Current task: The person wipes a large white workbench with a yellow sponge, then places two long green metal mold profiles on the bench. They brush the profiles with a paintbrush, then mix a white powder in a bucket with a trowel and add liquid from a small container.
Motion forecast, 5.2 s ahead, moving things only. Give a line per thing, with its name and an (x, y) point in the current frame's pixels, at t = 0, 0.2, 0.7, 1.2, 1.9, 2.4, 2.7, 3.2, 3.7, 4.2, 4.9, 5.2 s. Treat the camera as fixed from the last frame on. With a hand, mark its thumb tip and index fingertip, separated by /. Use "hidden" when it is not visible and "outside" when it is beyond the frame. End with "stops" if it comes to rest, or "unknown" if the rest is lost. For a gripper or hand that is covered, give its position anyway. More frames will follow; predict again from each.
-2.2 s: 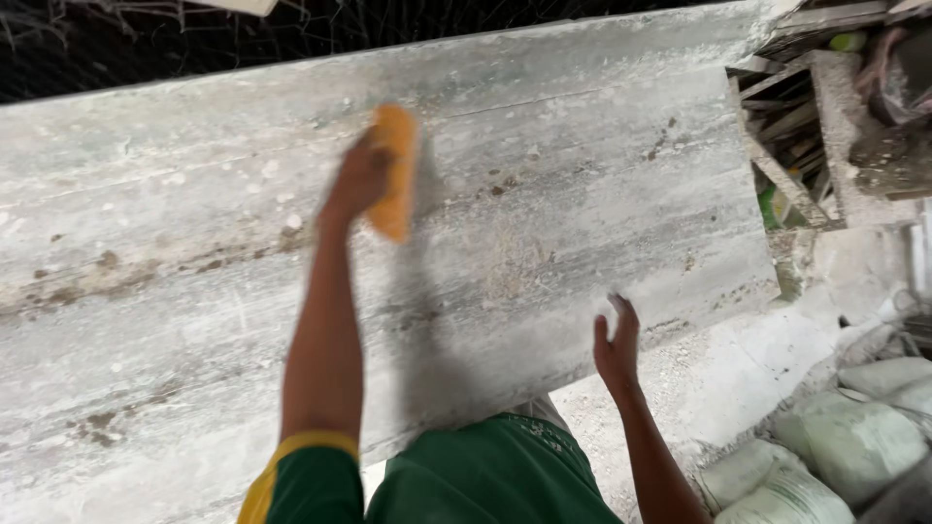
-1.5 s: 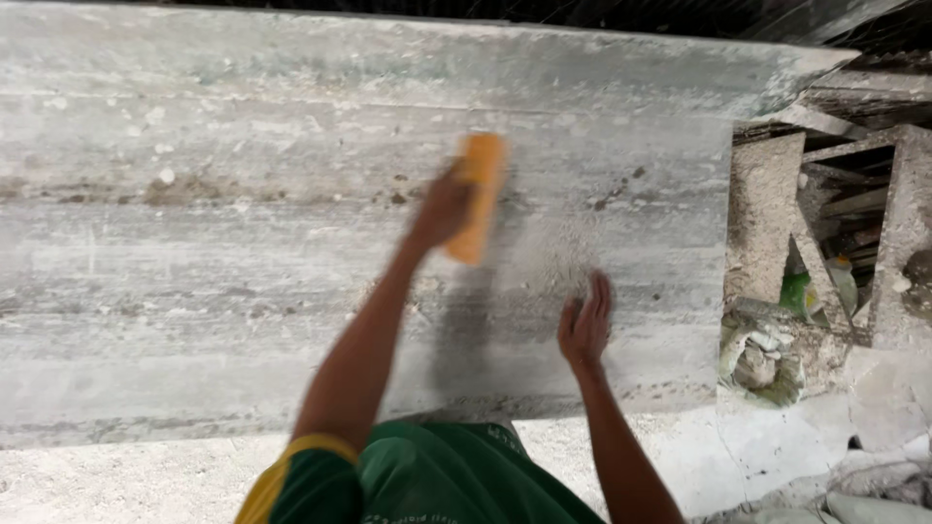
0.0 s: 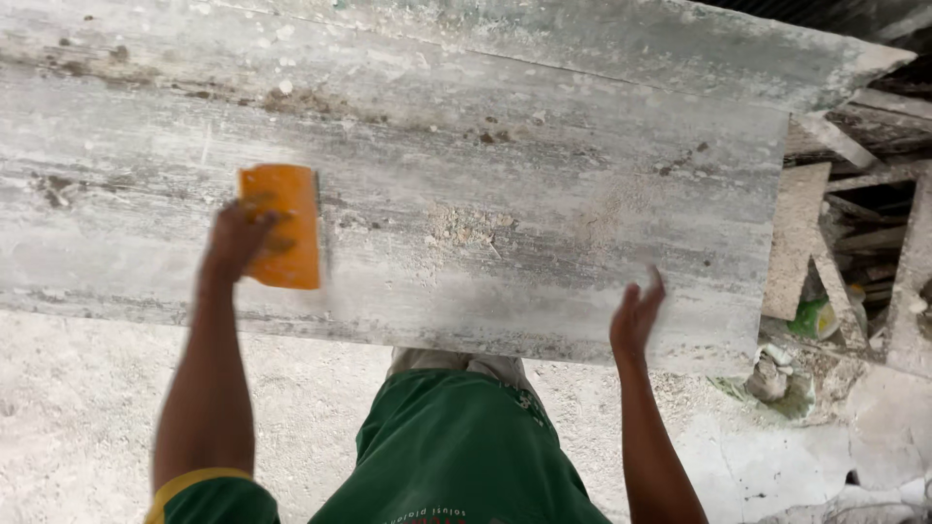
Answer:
orange plastic scraper: (281, 226) (497, 255) (359, 312) (629, 316) (720, 327) (645, 300) (751, 269) (604, 241) (470, 161) (689, 165) (682, 207) (769, 255)
left hand: (301, 215)/(301, 191) (511, 247)/(501, 243) (388, 309)/(385, 307) (636, 334)/(635, 335) (709, 342)/(725, 337) (634, 309)/(653, 311) (729, 284)/(737, 270) (607, 241)/(597, 230) (472, 159)/(457, 146) (689, 166)/(676, 138) (702, 213)/(703, 188) (737, 281)/(740, 264)
right hand: (633, 277)/(652, 252) (615, 295)/(634, 274) (650, 420)/(659, 411) (683, 391)/(685, 380) (756, 380)/(750, 368) (761, 322)/(753, 307) (761, 301)/(753, 291) (737, 305)/(731, 302) (729, 313)/(727, 310) (718, 320)/(719, 320) (734, 301)/(738, 295) (791, 321)/(779, 302)

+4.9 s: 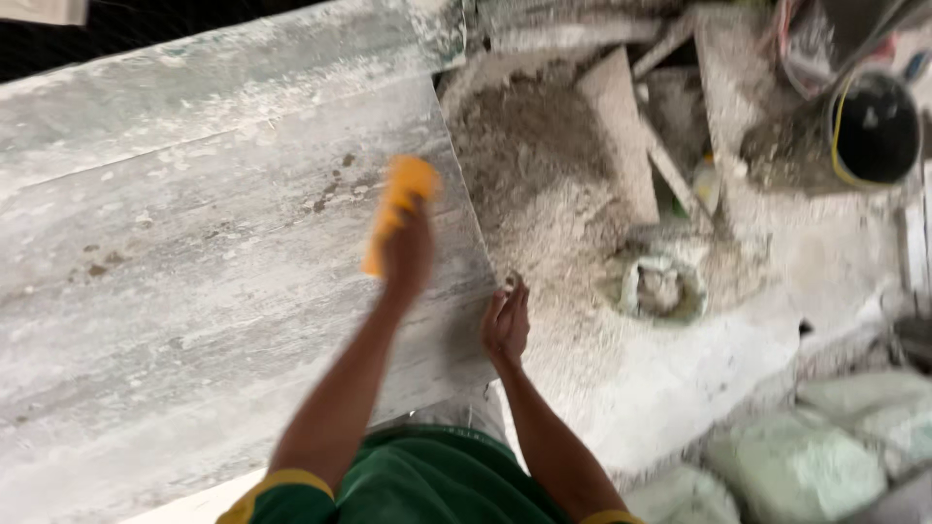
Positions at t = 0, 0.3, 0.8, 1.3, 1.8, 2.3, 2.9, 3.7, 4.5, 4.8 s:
orange plastic scraper: (399, 213) (518, 223) (483, 336) outside outside outside outside outside outside outside
left hand: (423, 209)/(411, 182) (497, 260)/(496, 238) (484, 325)/(472, 303) outside outside outside outside outside outside outside
right hand: (496, 285)/(516, 266) (562, 279)/(561, 255) (557, 293)/(559, 273) (153, 521)/(171, 518) outside outside outside outside outside outside

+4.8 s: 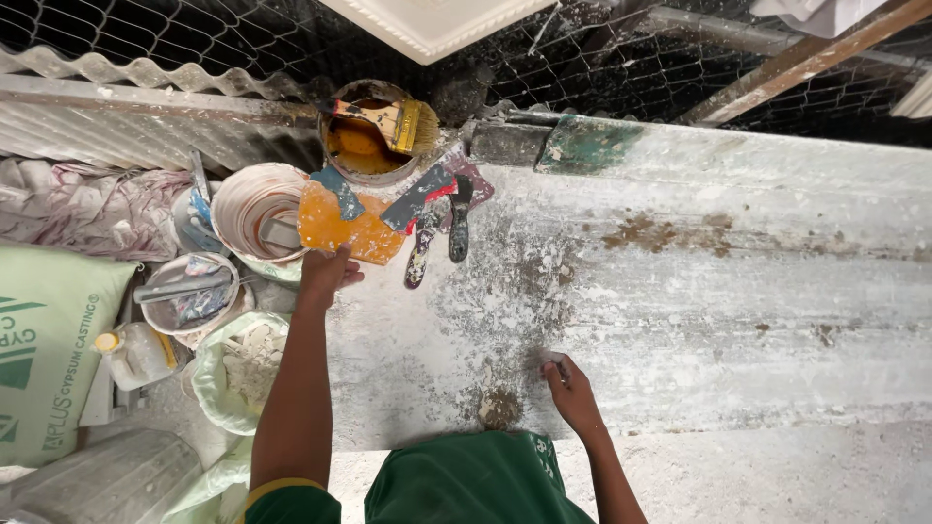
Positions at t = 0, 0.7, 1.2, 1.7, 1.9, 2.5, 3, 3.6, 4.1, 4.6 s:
long teal mold profile: (735, 172) (735, 172) (735, 172) (800, 168) (772, 174) (764, 310) (759, 381) (755, 388) (760, 403) (828, 406)
left hand: (351, 236)/(352, 247) (452, 259)/(442, 261) (468, 236)/(461, 212) (615, 136)/(624, 90) (603, 154)/(591, 120) (586, 388)/(588, 384) (483, 424)/(476, 421) (578, 437)/(604, 423) (619, 447)/(634, 427) (630, 428)/(629, 396)
right hand: (547, 365)/(542, 357) (529, 361)/(522, 355) (559, 376)/(551, 372) (661, 354)/(648, 351) (710, 353)/(697, 350) (845, 317)/(814, 318) (769, 410)/(734, 382) (819, 425)/(817, 426) (705, 473)/(695, 463) (729, 440)/(727, 429)

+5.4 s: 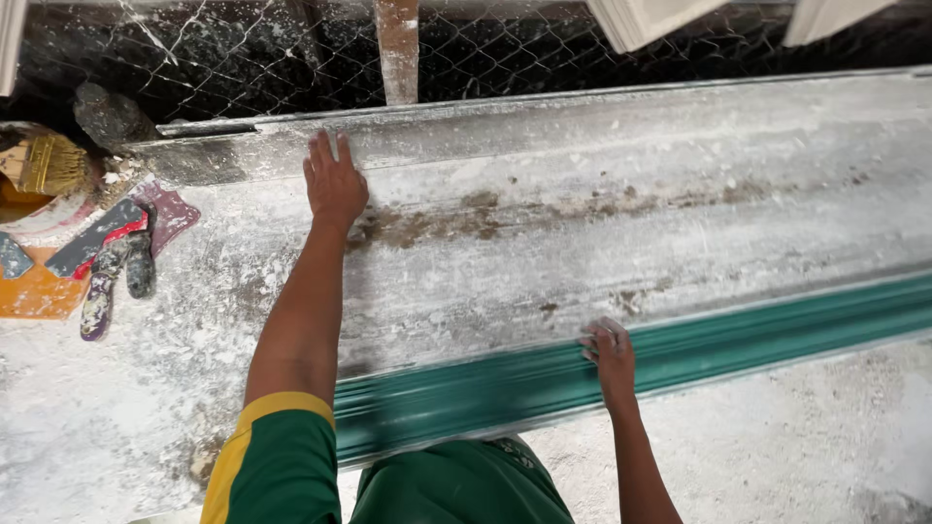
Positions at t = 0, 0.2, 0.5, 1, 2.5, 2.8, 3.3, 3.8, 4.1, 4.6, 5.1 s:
long olive mold profile: (539, 128) (525, 126) (514, 142) (511, 190) (594, 275) (588, 283) (578, 281) (547, 283) (528, 289) (662, 265) (662, 265)
long sage green mold profile: hidden hidden (504, 126) (504, 126) (504, 126) (504, 126) (504, 126) (504, 126) (504, 126) (537, 126) (535, 194)
left hand: (361, 163)/(340, 113) (356, 158)/(341, 103) (353, 155)/(335, 126) (369, 241)/(369, 221) (417, 347)/(404, 337) (414, 352)/(400, 340) (421, 348)/(407, 331) (412, 314)/(384, 275) (416, 317)/(386, 278) (356, 139)/(342, 97) (357, 226)/(363, 222)
right hand: (600, 322)/(600, 311) (604, 306)/(602, 296) (583, 274)/(577, 267) (589, 265)/(580, 259) (667, 274)/(655, 289) (656, 280)/(637, 290) (647, 279)/(631, 299) (583, 255)/(595, 236) (561, 257)/(573, 240) (556, 212)/(567, 194) (627, 203)/(616, 205)

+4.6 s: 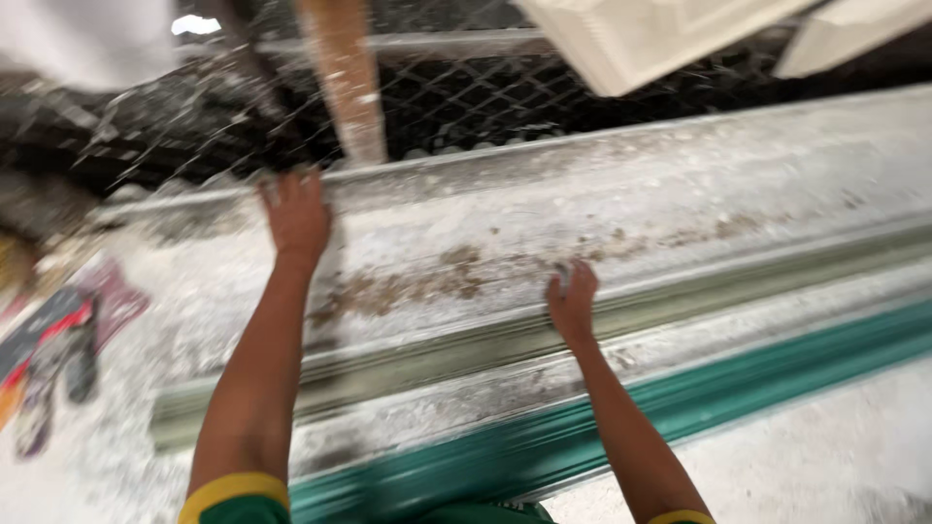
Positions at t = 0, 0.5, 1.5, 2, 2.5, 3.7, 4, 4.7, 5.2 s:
long olive mold profile: (553, 332) (553, 332) (553, 332) (618, 317) (601, 331) (482, 353) (469, 355) (456, 355) (456, 355)
long sage green mold profile: (524, 167) (527, 231) (518, 257) (493, 248) stops
putty knife with purple speckled handle: (39, 378) (39, 378) (39, 378) (39, 378) (39, 378) (39, 378) (39, 378) (16, 357) (2, 375)
left hand: (333, 197)/(315, 154) (340, 285)/(346, 279) (355, 333)/(338, 324) (261, 340)/(240, 337) unknown
right hand: (549, 264)/(560, 244) (623, 250)/(610, 248) (627, 244)/(604, 267) (570, 298)/(577, 283) (574, 307)/(579, 288) (517, 324)/(529, 293) (416, 348)/(424, 315) (202, 426)/(218, 405) (59, 388)/(98, 339)

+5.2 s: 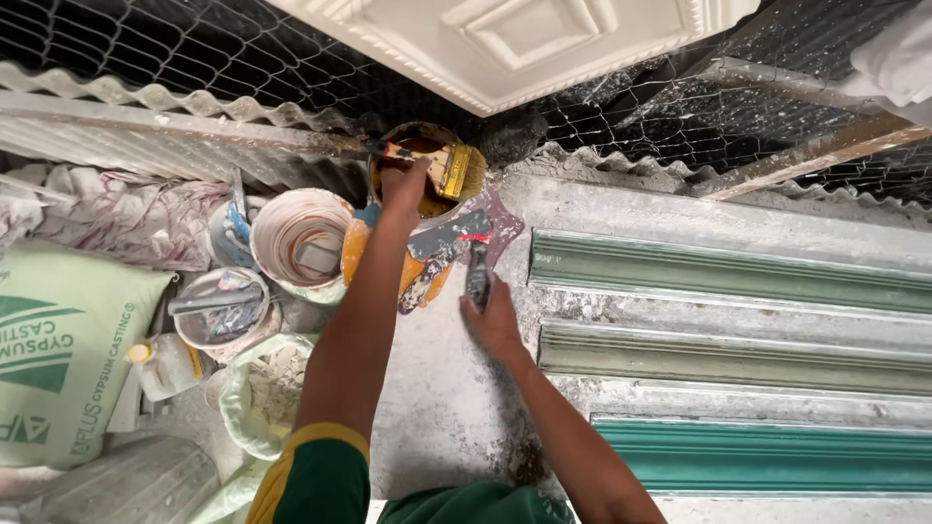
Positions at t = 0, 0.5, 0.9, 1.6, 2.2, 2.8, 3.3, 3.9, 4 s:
wide paintbrush: (441, 167) (409, 152) (414, 171) (390, 167) (680, 454) outside outside outside outside
putty knife with black and red handle: (478, 272) (457, 280) (457, 280) (457, 280) (457, 280) (457, 280) hidden hidden hidden
left hand: (434, 142)/(406, 158) (419, 156)/(406, 145) (425, 177)/(416, 167) (394, 172)/(393, 159) (653, 479)/(678, 476) outside outside outside outside
right hand: (462, 296)/(487, 265) (484, 231)/(515, 203) (491, 248)/(508, 221) (560, 375)/(561, 359) outside outside outside outside outside

